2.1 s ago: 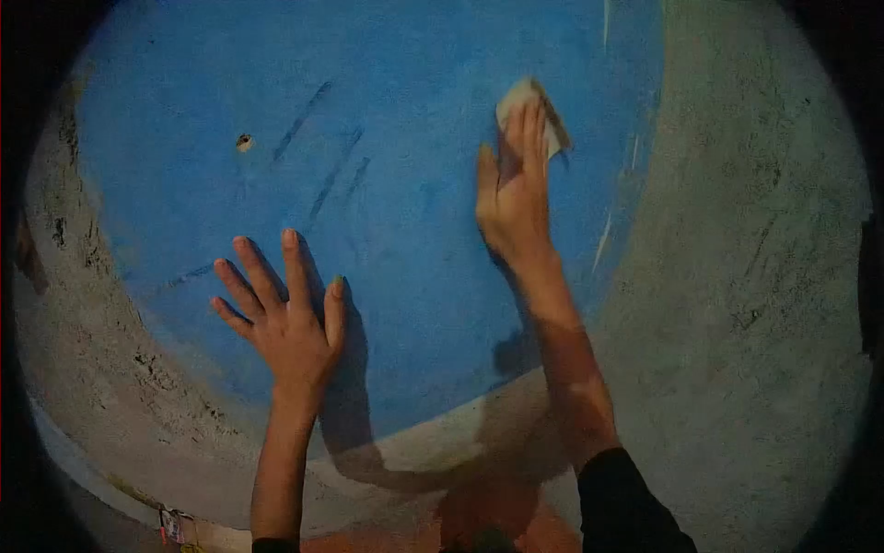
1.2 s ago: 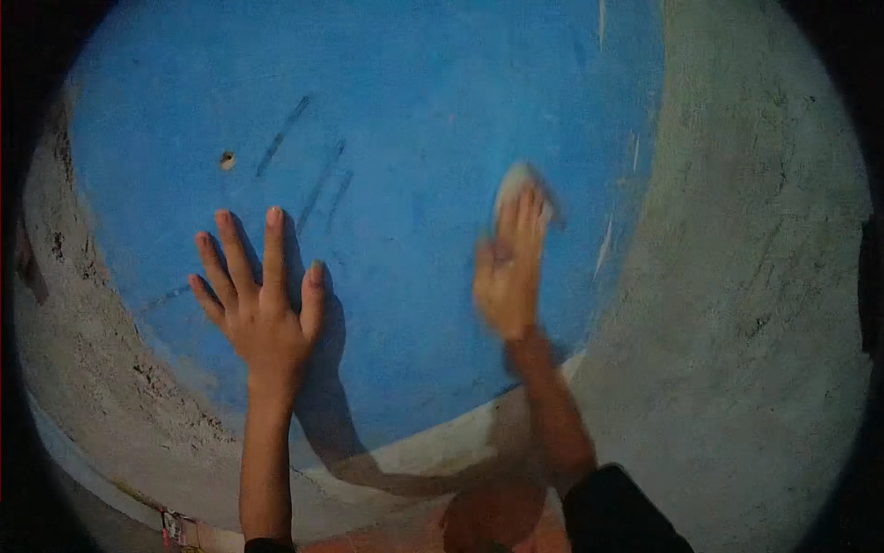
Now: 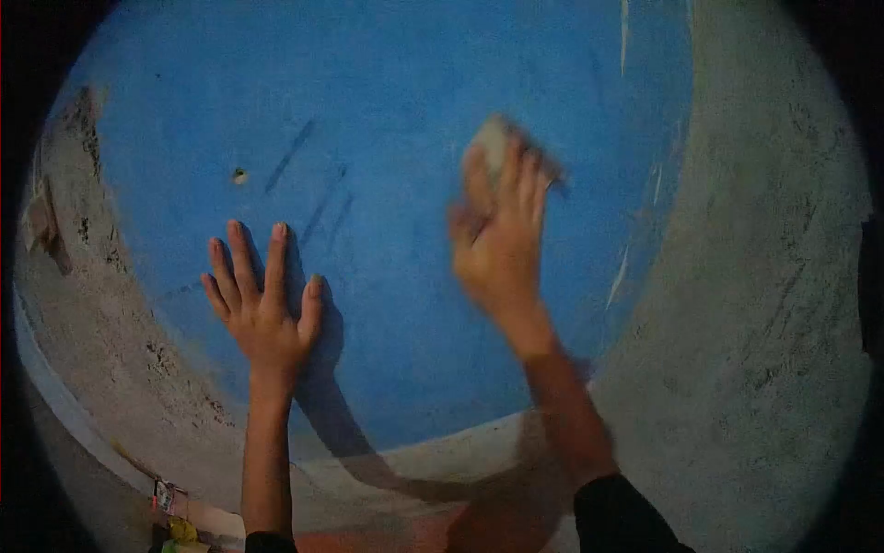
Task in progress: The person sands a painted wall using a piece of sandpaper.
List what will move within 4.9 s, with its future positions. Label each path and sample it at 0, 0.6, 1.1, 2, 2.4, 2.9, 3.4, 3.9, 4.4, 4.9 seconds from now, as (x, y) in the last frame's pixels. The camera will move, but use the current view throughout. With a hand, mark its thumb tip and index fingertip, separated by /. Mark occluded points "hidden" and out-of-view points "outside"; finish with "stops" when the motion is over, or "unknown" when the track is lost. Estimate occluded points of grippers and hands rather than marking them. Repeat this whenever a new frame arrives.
folded sheet of sandpaper: (507, 158) (558, 258) (584, 162) (511, 230) (509, 239) (604, 299) (661, 214) (668, 176) (620, 262) (634, 282)
left hand: (309, 274)/(279, 227) (307, 274)/(279, 229) (305, 274)/(278, 229) (307, 276)/(279, 228) (306, 277)/(278, 230) (523, 246)/(526, 190) (562, 218)/(563, 173) (550, 219)/(558, 176) (554, 224)/(560, 179) (553, 226)/(557, 183)
right hand: (452, 208)/(480, 148) (509, 278)/(544, 242) (524, 180)/(566, 144) (468, 271)/(492, 225) (471, 276)/(502, 228) (577, 301)/(599, 272) (627, 237)/(651, 206) (637, 199)/(661, 167) (596, 291)/(614, 257) (605, 298)/(628, 266)

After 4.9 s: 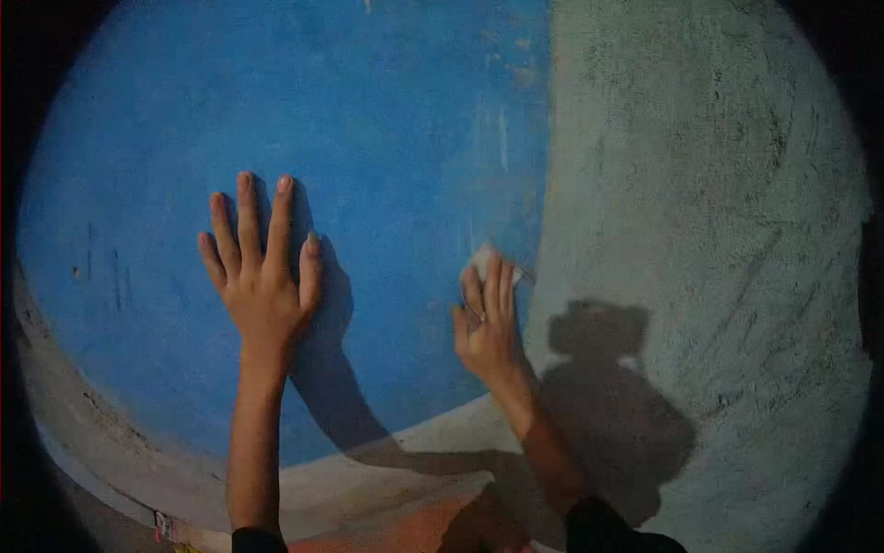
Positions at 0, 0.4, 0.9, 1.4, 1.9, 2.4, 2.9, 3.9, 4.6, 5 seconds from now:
folded sheet of sandpaper: (492, 274) (522, 234) (540, 185) (457, 256) (488, 303) (511, 304) (517, 265) (453, 371) (498, 336) (502, 344)
left hand: (301, 236)/(285, 184) (304, 235)/(288, 183) (305, 236)/(294, 183) (305, 241)/(289, 188) (287, 264)/(273, 214) (296, 266)/(278, 216) (304, 270)/(286, 219) (301, 273)/(284, 221) (309, 274)/(295, 225) (317, 273)/(302, 222)
right hand: (455, 298)/(475, 254) (476, 271)/(497, 224) (493, 230)/(522, 184) (421, 299)/(438, 254) (452, 317)/(468, 277) (468, 325)/(497, 293) (470, 291)/(501, 255) (413, 380)/(442, 352) (459, 359)/(485, 331) (463, 359)/(486, 337)

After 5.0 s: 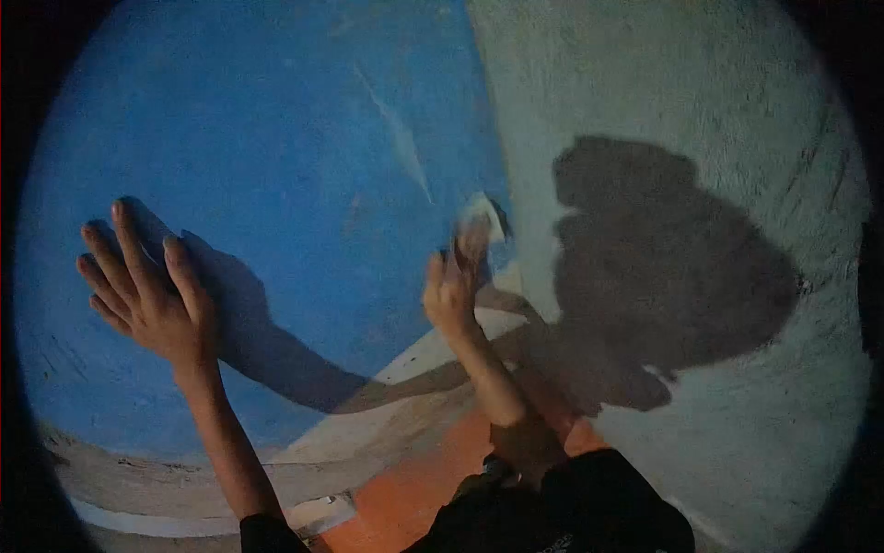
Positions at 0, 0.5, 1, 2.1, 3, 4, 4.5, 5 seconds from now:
folded sheet of sandpaper: (479, 221) (498, 256) (502, 209) (455, 214) outside hidden hidden (259, 6)
left hand: (172, 244)/(126, 204) (225, 241)/(173, 193) (311, 212)/(270, 160) (198, 224)/(154, 178) (163, 206)/(120, 163) (96, 237)/(57, 201) (104, 264)/(63, 231) (94, 266)/(45, 247)
right hand: (435, 255)/(456, 218) (465, 271)/(486, 246) (459, 242)/(486, 205) (414, 248)/(433, 194) (310, 48)/outside unknown

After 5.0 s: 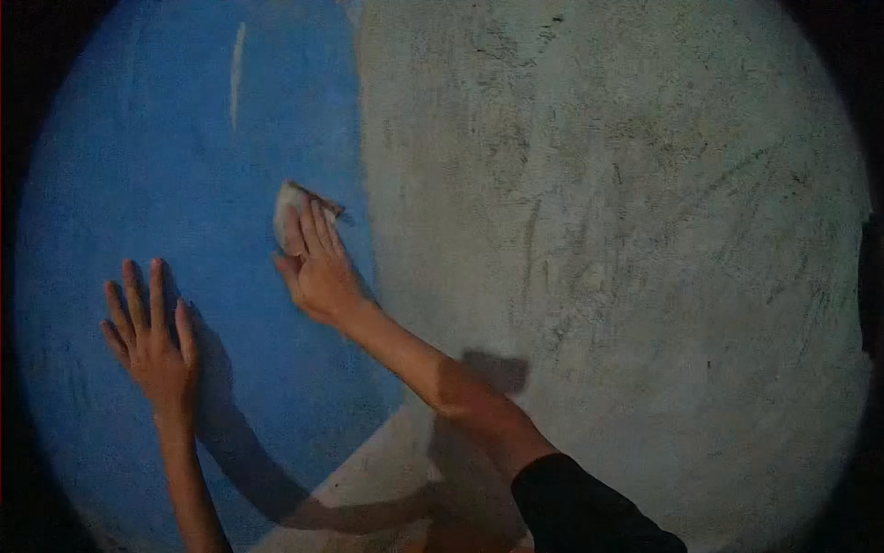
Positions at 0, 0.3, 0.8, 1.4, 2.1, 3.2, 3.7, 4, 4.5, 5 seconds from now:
folded sheet of sandpaper: (304, 216) (307, 221) (193, 350) (110, 401) hidden hidden hidden hidden hidden hidden
left hand: (178, 300)/(160, 259) (220, 287)/(205, 244) (100, 380)/(75, 339) unknown
right hand: (284, 256)/(297, 205) (291, 264)/(300, 212) (186, 386)/(172, 334) (118, 443)/(97, 400) unknown

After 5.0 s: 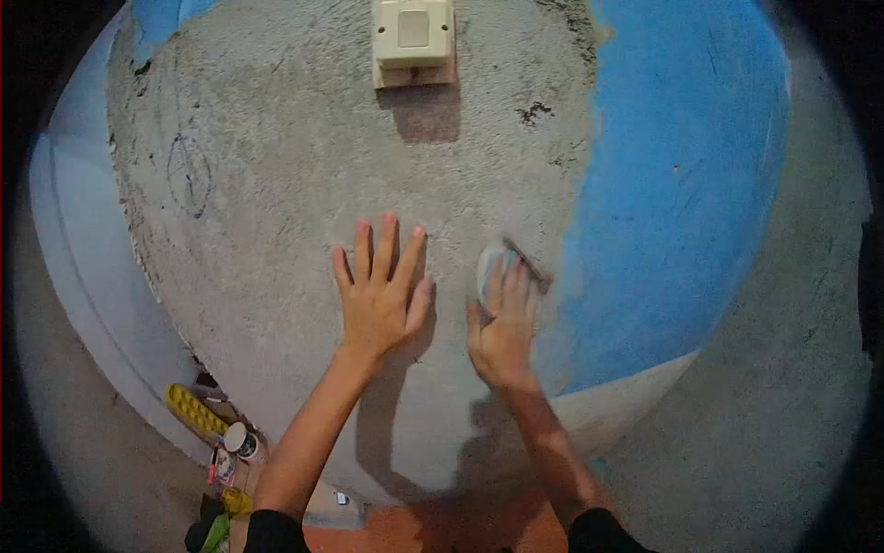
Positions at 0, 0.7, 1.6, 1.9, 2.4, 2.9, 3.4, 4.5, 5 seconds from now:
folded sheet of sandpaper: (508, 272) (589, 286) (591, 281) (576, 311) (552, 356) (555, 337) (576, 309) (552, 383) (547, 392)
left hand: (424, 283)/(419, 233) (566, 262)/(574, 215) (567, 247)/(580, 208) (564, 248)/(576, 209) (563, 248)/(576, 209) (539, 242)/(556, 205) (543, 239)/(558, 204) unknown
right hand: (474, 298)/(501, 258) (563, 299)/(585, 264) (565, 307)/(583, 270) (546, 334)/(566, 303) (529, 361)/(546, 333) (529, 359)/(546, 324) (545, 334)/(567, 302) (523, 390)/(545, 376) (524, 398)/(547, 383)

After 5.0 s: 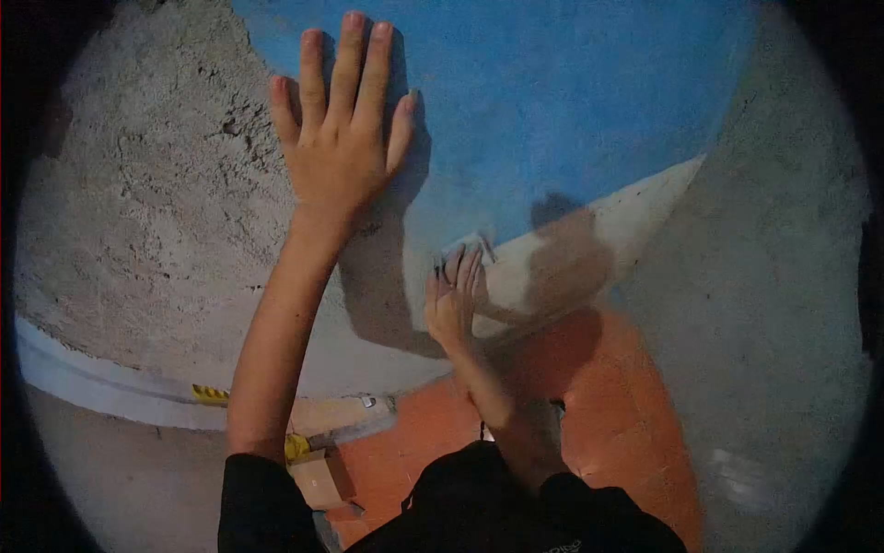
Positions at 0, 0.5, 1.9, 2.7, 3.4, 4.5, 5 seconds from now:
folded sheet of sandpaper: (466, 256) (506, 225) (704, 20) outside hidden hidden hidden
left hand: (408, 98)/(383, 36) (408, 99)/(388, 36) (562, 11)/outside unknown
right hand: (431, 272)/(464, 242) (469, 244)/(501, 222) (684, 35)/(696, 11) (690, 10)/outside unknown

